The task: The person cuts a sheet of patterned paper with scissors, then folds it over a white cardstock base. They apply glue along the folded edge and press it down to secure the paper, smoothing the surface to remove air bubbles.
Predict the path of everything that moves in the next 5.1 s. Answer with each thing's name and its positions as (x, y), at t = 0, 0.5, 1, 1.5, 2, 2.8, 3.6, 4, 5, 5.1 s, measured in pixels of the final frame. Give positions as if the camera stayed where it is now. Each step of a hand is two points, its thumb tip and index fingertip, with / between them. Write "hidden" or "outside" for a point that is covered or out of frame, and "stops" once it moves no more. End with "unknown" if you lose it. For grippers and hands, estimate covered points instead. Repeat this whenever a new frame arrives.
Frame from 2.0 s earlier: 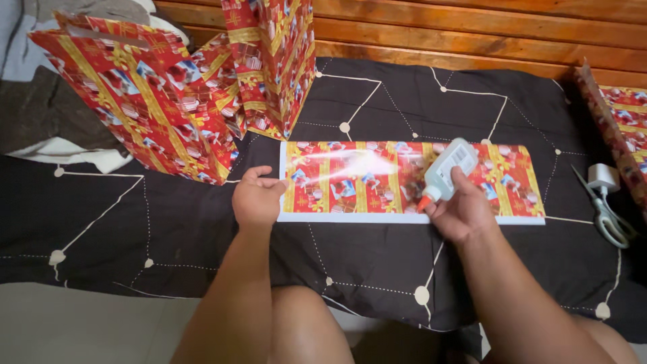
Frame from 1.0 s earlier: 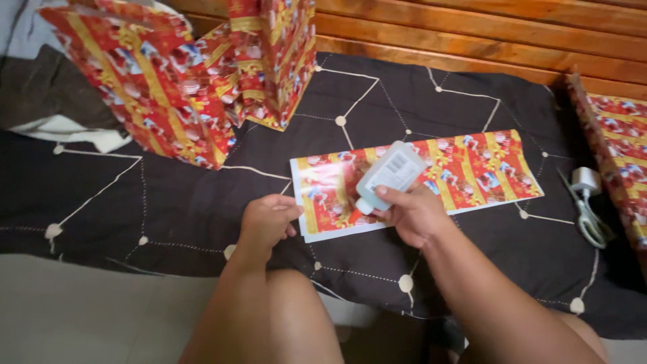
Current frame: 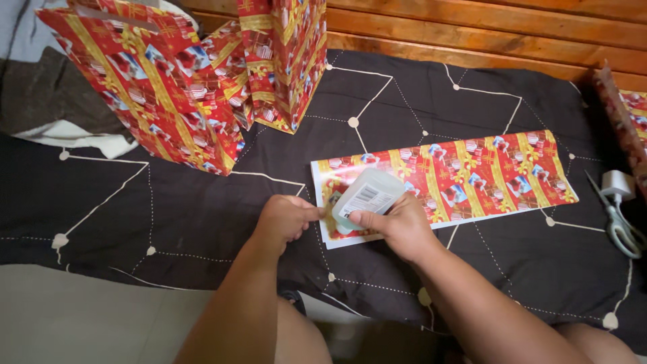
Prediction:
glue bottle with orange tip: (366, 199) (358, 203) (353, 205) (362, 203) (369, 201) (351, 205) (366, 203) (377, 200) (396, 197) (399, 197)
right hand: (354, 216)/(351, 194) (347, 219)/(345, 201) (341, 221)/(337, 208) (351, 218)/(348, 203) (358, 217)/(356, 201) (341, 219)/(340, 204) (355, 216)/(353, 201) (365, 213)/(364, 198) (386, 210)/(385, 198) (389, 209)/(388, 197)

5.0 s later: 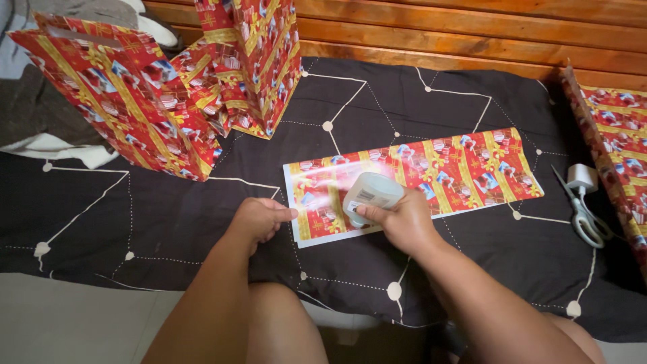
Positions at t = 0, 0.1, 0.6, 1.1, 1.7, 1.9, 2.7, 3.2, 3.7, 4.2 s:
folded red and gold wrapping paper sheet: (412, 183) (412, 184) (413, 184) (411, 184) (408, 187) (404, 186) (402, 190) (399, 190) (396, 190) (393, 189)
glue bottle with orange tip: (371, 197) (374, 197) (387, 196) (404, 193) (420, 191) (425, 189) (444, 189) (455, 188) (463, 185) (475, 180)
left hand: (295, 213)/(288, 218) (294, 213)/(287, 218) (293, 213)/(286, 217) (290, 214)/(283, 218) (288, 213)/(281, 218) (288, 213)/(281, 218) (286, 214)/(278, 220) (284, 213)/(276, 219) (281, 211)/(273, 216) (278, 209)/(271, 217)
right hand: (361, 210)/(360, 198) (364, 209)/(363, 197) (376, 207)/(376, 194) (392, 205)/(393, 191) (406, 202)/(408, 190) (412, 200)/(414, 187) (431, 199)/(433, 188) (442, 197)/(443, 185) (448, 193)/(451, 181) (460, 190)/(464, 177)

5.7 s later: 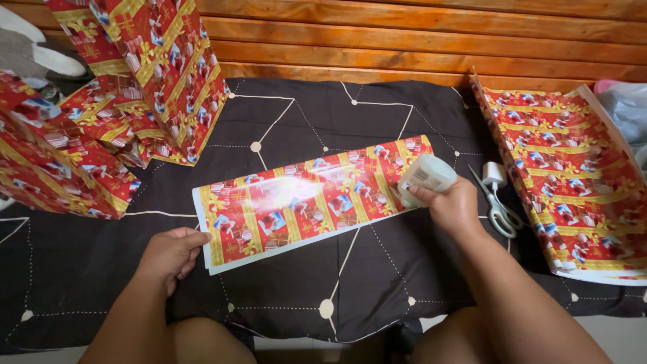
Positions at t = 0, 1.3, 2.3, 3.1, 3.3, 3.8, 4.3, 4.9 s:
folded red and gold wrapping paper sheet: (321, 201) (321, 202) (320, 203) (320, 201) (317, 199) (304, 195) stops
glue bottle with orange tip: (426, 179) (456, 173) (474, 168) (503, 163) (512, 169) (493, 209) stops
left hand: (206, 235)/(200, 244) (204, 234)/(201, 244) (203, 233)/(200, 243) (201, 233)/(199, 242) (199, 230)/(197, 238) (179, 225)/(180, 227) (173, 226)/(176, 230) (171, 227)/(176, 228)
right hand: (413, 189)/(416, 176) (437, 186)/(441, 175) (456, 180)/(460, 167) (479, 172)/(486, 162) (492, 176)/(493, 169) (491, 193)/(497, 179) (422, 178)/(424, 170) (412, 167)/(415, 169)

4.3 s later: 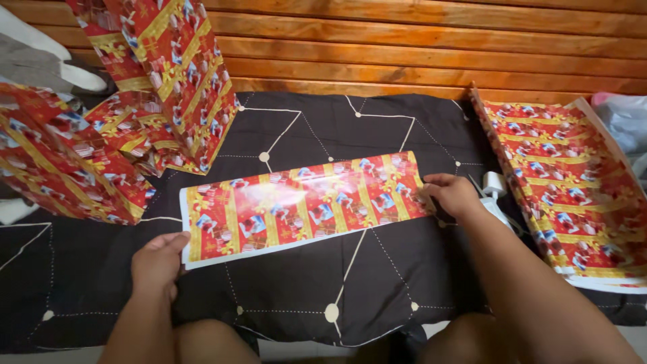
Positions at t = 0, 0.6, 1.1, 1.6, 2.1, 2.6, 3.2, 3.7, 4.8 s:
folded red and gold wrapping paper sheet: (307, 206) (309, 204) (311, 206) (324, 228) (324, 225) (322, 225) (321, 215) stops
left hand: (185, 233)/(188, 237) (184, 233)/(188, 235) (184, 232)/(188, 234) (194, 238)/(198, 240) (195, 237)/(197, 241) (192, 238)/(193, 244) (301, 266)/(299, 256) (333, 258)/(335, 253) (332, 255)/(334, 248)
right hand: (425, 189)/(427, 182) (415, 179)/(418, 180) (420, 179)/(421, 183) (446, 214)/(444, 217) (442, 212)/(442, 222) (443, 222)/(443, 224) (440, 215)/(441, 221) (439, 216)/(442, 221) (438, 210)/(438, 213)

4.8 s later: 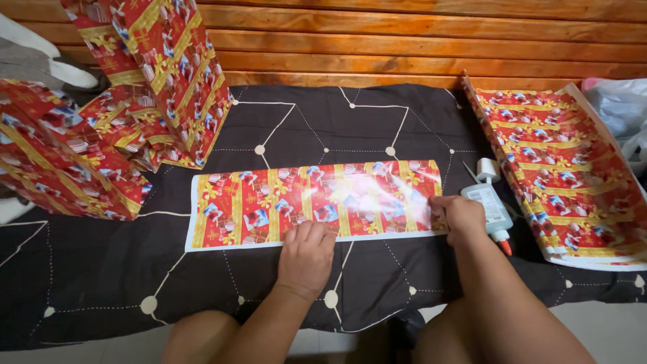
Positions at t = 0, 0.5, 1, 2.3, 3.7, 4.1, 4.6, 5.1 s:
left hand: (330, 246)/(332, 239) (323, 245)/(323, 236) (195, 190)/(192, 194) (199, 176)/(204, 183) (279, 255)/(279, 253) (272, 255)/(273, 253) (227, 251)/(224, 247) (202, 249)/(198, 247)
right hand: (434, 198)/(434, 201) (435, 199)/(432, 203) (434, 184)/(432, 186) (441, 167)/(435, 171) (441, 240)/(441, 233) (443, 238)/(441, 231) (448, 233)/(448, 231) (451, 230)/(450, 230)

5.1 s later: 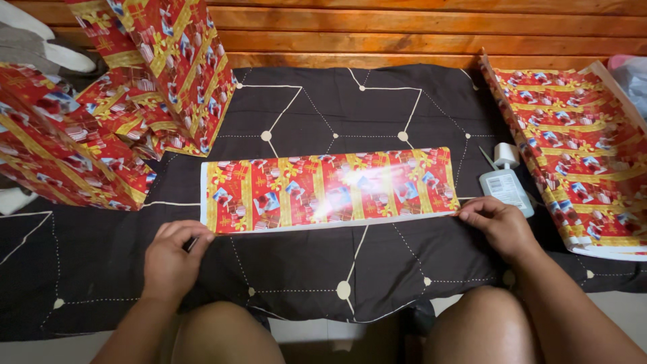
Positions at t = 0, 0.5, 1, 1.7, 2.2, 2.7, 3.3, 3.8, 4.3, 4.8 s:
right hand: (464, 215)/(463, 216) (465, 209)/(466, 215) (460, 205)/(461, 211) (462, 205)/(463, 209) (460, 208)/(463, 212) (457, 209)/(461, 214) stops

